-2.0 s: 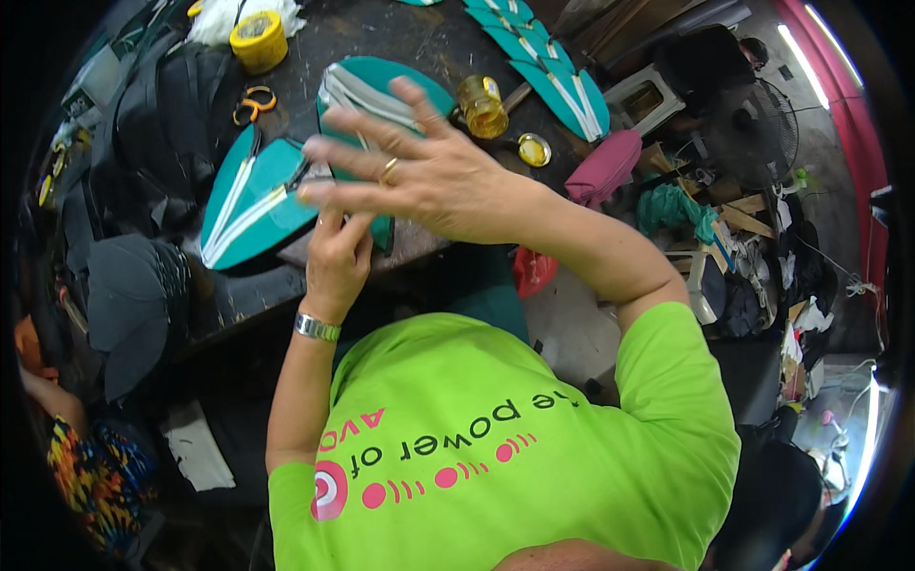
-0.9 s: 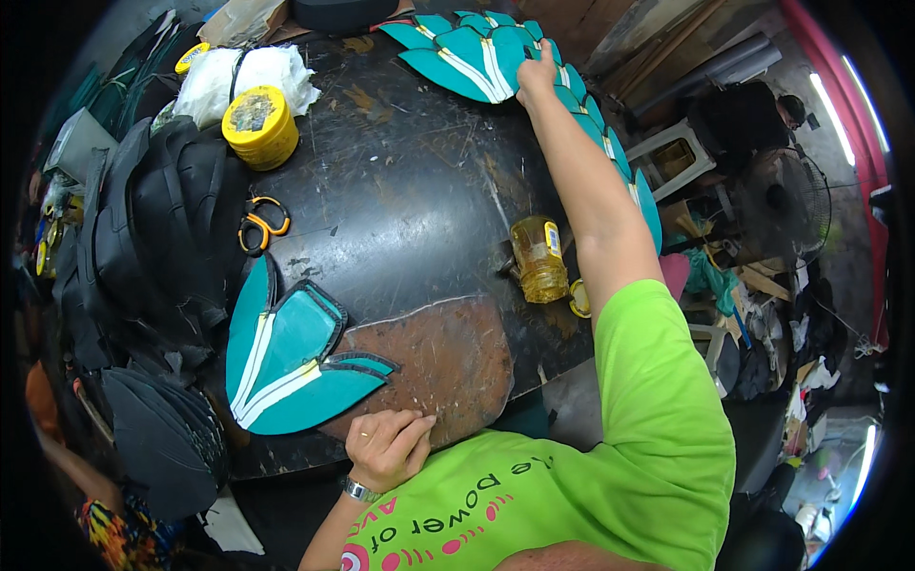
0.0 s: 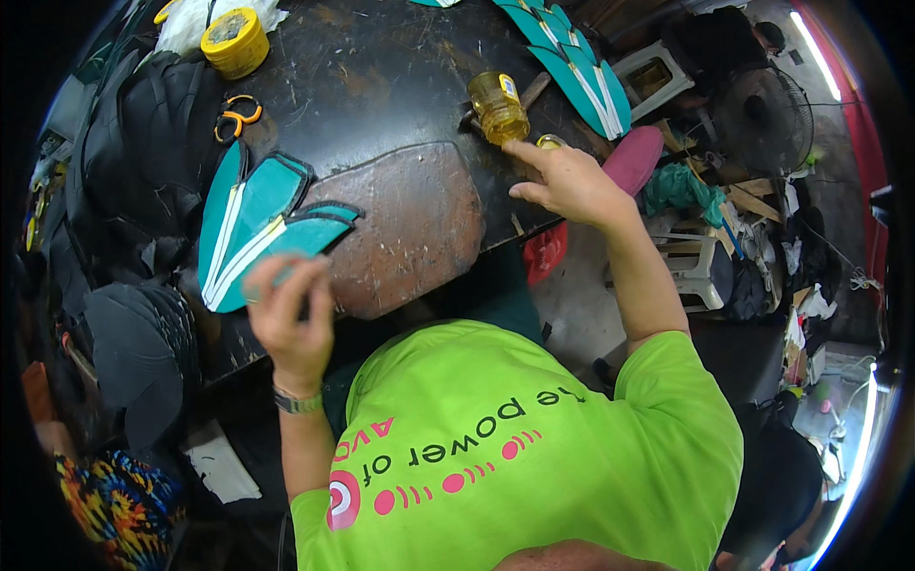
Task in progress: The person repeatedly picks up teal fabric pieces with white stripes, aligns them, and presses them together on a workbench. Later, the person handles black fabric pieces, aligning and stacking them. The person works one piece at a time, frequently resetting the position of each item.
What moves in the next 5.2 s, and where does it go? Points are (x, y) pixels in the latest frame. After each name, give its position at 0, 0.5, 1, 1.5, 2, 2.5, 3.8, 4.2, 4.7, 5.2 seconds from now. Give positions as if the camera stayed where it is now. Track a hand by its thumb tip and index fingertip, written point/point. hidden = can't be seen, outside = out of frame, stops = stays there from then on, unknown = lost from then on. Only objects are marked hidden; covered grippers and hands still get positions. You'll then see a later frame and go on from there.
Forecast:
teal fabric piece with white stripes: (257, 228) (257, 228) (266, 236) (399, 272) (388, 258) (389, 257) (375, 260) (372, 213) (375, 202) (377, 205)
left hand: (320, 278)/(310, 260) (290, 264)/(257, 231) (222, 239)/(179, 223) (374, 220)/(363, 201) (374, 221)/(352, 190) (374, 220)/(353, 190) (373, 332)/(363, 317) (351, 242)/(317, 211) (340, 226)/(313, 197) (337, 222)/(305, 190)
right hand: (512, 188)/(508, 145) (499, 175)/(508, 134) (536, 199)/(553, 108) (460, 203)/(465, 158) (429, 197)/(433, 154) (425, 221)/(427, 180) (411, 246)/(404, 222) (456, 199)/(466, 171) (491, 163)/(502, 142) (414, 225)/(411, 174)

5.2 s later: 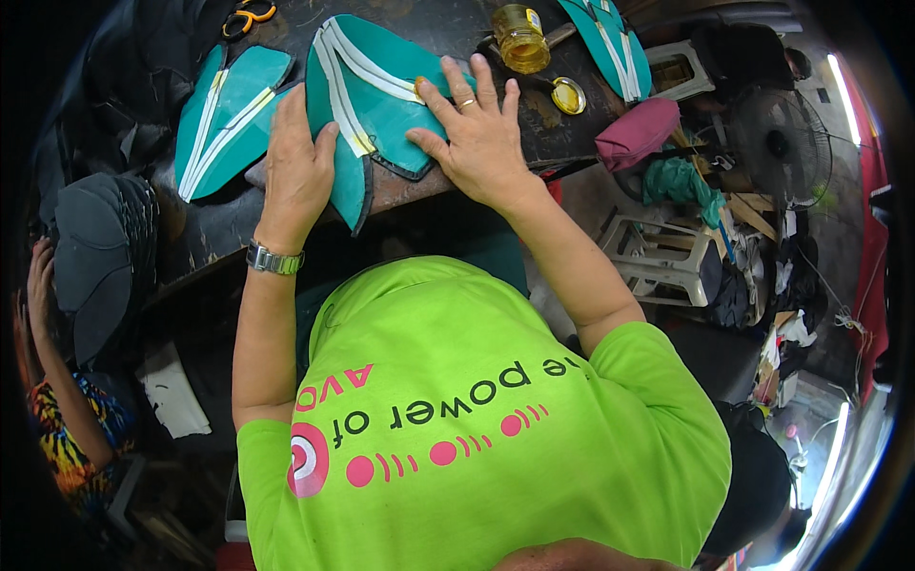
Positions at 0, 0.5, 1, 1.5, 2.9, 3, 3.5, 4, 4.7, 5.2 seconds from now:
teal fabric piece with white stripes: (376, 111) (373, 99) (372, 83) (369, 82) (324, 56) (300, 57) (354, 108) (352, 109) (365, 129) (366, 136)
left hand: (330, 123)/(304, 86) (323, 102)/(307, 42) (320, 99)/(340, 65) (318, 94)/(347, 59) (288, 93)/(288, 53) (292, 112)/(283, 71) (360, 214)/(356, 169) (303, 130)/(285, 84) (322, 159)/(283, 113) (345, 190)/(316, 138)
right hand: (411, 138)/(418, 87) (493, 94)/(502, 78) (503, 100)/(522, 67) (412, 139)/(403, 107) (485, 136)/(478, 114) (506, 114)/(512, 92) (496, 93)/(517, 62) (513, 145)/(516, 100) (431, 150)/(448, 101) (426, 162)/(417, 135)

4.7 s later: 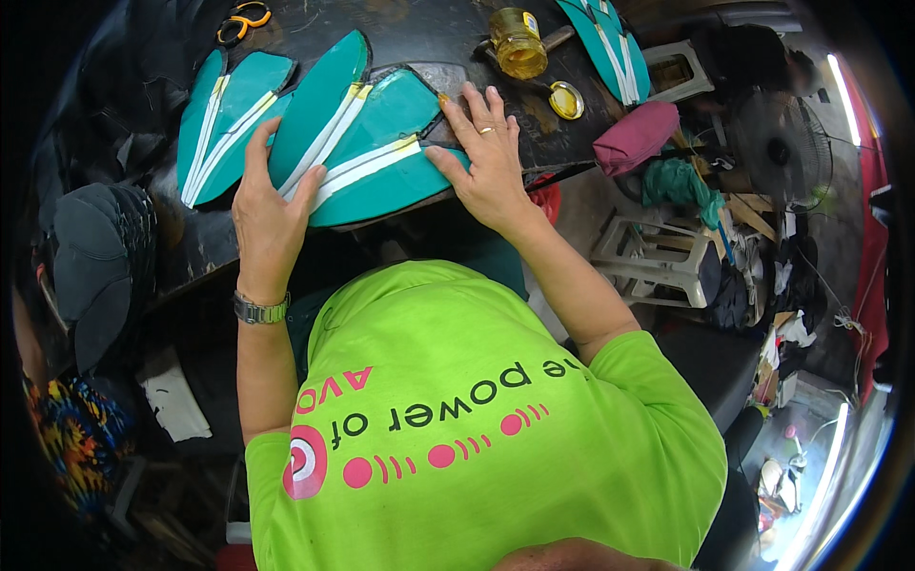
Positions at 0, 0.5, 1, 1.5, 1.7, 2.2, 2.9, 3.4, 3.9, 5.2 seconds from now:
teal fabric piece with white stripes: (360, 136) (362, 143) (362, 134) (365, 127) (362, 124) (365, 88) (372, 69) (375, 72) (377, 76) (389, 64)
left hand: (317, 166)/(277, 120) (340, 198)/(311, 146) (352, 186)/(293, 124) (348, 181)/(305, 116) (330, 170)/(291, 90) (342, 131)/(327, 69) (326, 102)/(339, 55) (327, 101)/(332, 53) (325, 100)/(330, 52) (332, 117)/(358, 93)
right hand: (427, 156)/(444, 105) (422, 168)/(413, 141) (415, 172)/(424, 138) (417, 176)/(414, 148) (429, 161)/(440, 139) (498, 104)/(518, 66) (389, 150)/(377, 115) (402, 151)/(384, 122) (416, 209)/(396, 185) (381, 82)/(276, 60)

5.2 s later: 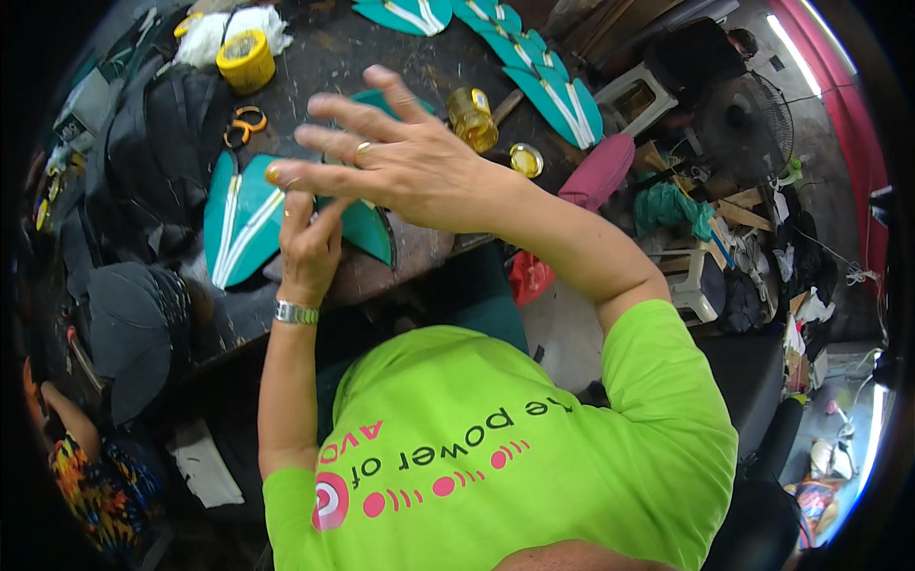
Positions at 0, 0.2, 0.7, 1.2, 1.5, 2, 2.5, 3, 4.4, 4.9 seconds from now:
teal fabric piece with white stripes: (365, 164) (373, 174) (439, 21) (426, 23) (427, 21) (442, 48) (442, 48) hidden hidden hidden
teal fabric piece with white stripes: (250, 214) (250, 214) (250, 214) (250, 214) (250, 214) (250, 214) (263, 193) (389, 247) (377, 244) (375, 240)
left hand: (330, 211)/(347, 189) (326, 220)/(331, 199) (336, 246)/(336, 233) (336, 250)/(337, 237) (334, 248)/(335, 234) (278, 246)/(262, 223) (251, 239)/(251, 210) (377, 273)/(359, 240) (408, 350)/(394, 339) (379, 293)/(365, 281)
right hand: (361, 180)/(279, 174) (358, 119)/(270, 130) (481, 36)/(519, 2) (464, 40)/(498, 25) (471, 38)/(481, 24) (474, 175)/(486, 143) (481, 177)/(492, 157) (432, 190)/(433, 148) (412, 237)/(407, 213) (409, 239)/(405, 215)

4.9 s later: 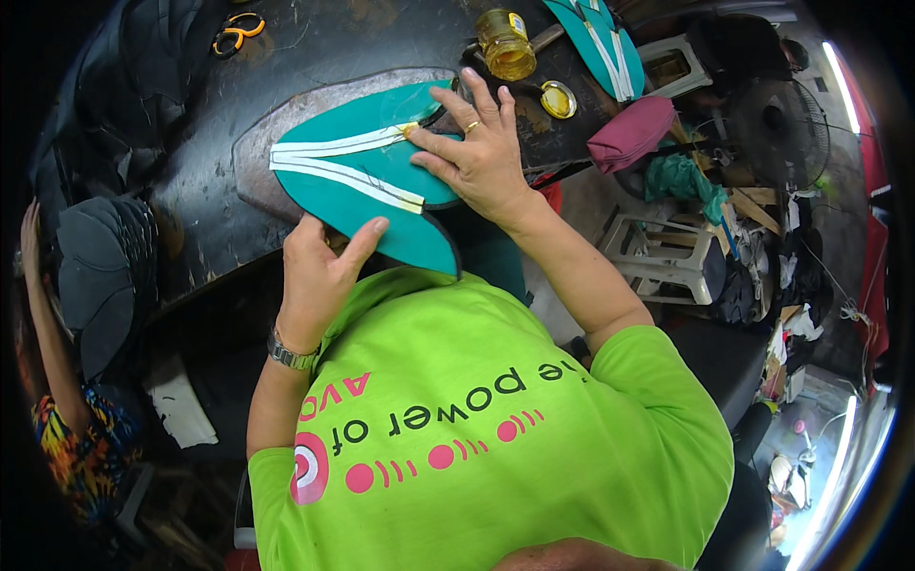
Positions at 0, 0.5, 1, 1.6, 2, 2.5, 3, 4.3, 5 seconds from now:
teal fabric piece with white stripes: (375, 163) (369, 122) (353, 104) (354, 99) (359, 99) (361, 101) (361, 101) (311, 153) (327, 154)
left hand: (373, 225)/(358, 210) (325, 142)/(294, 91) (305, 118)/(314, 83) (305, 118)/(317, 86) (309, 118)/(322, 87) (310, 117)/(323, 87) (310, 117)/(321, 85) (262, 199)/(253, 172) (284, 215)/(239, 174)
right hand: (414, 165)/(413, 138) (491, 107)/(517, 69) (477, 122)/(485, 103) (415, 165)/(403, 135) (429, 171)/(413, 144) (433, 196)/(416, 173) (420, 212)/(419, 160) (502, 111)/(508, 71) (385, 157)/(396, 106)

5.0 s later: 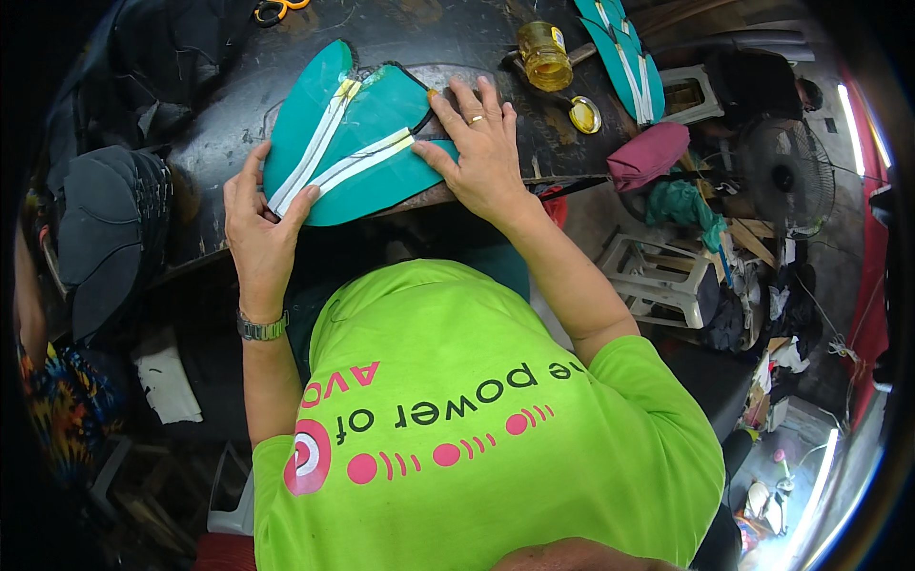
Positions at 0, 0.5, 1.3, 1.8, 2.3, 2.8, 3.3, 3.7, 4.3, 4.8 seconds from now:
teal fabric piece with white stripes: (360, 137) (353, 150) (363, 118) (362, 114) (374, 78) stops
left hand: (308, 191)/(267, 144) (349, 221)/(244, 180) (334, 156)/(266, 96) (369, 167)/(342, 139) (358, 123)/(341, 67) (371, 122)/(345, 61) stops
right hand: (416, 148)/(432, 100) (402, 180)/(405, 144) (422, 156)/(455, 112) (413, 165)/(423, 129) (522, 105)/(545, 75) (516, 107)/(538, 100) (400, 156)/(399, 113) (505, 108)/(512, 102) (527, 107)/(547, 86) (417, 153)/(406, 125)

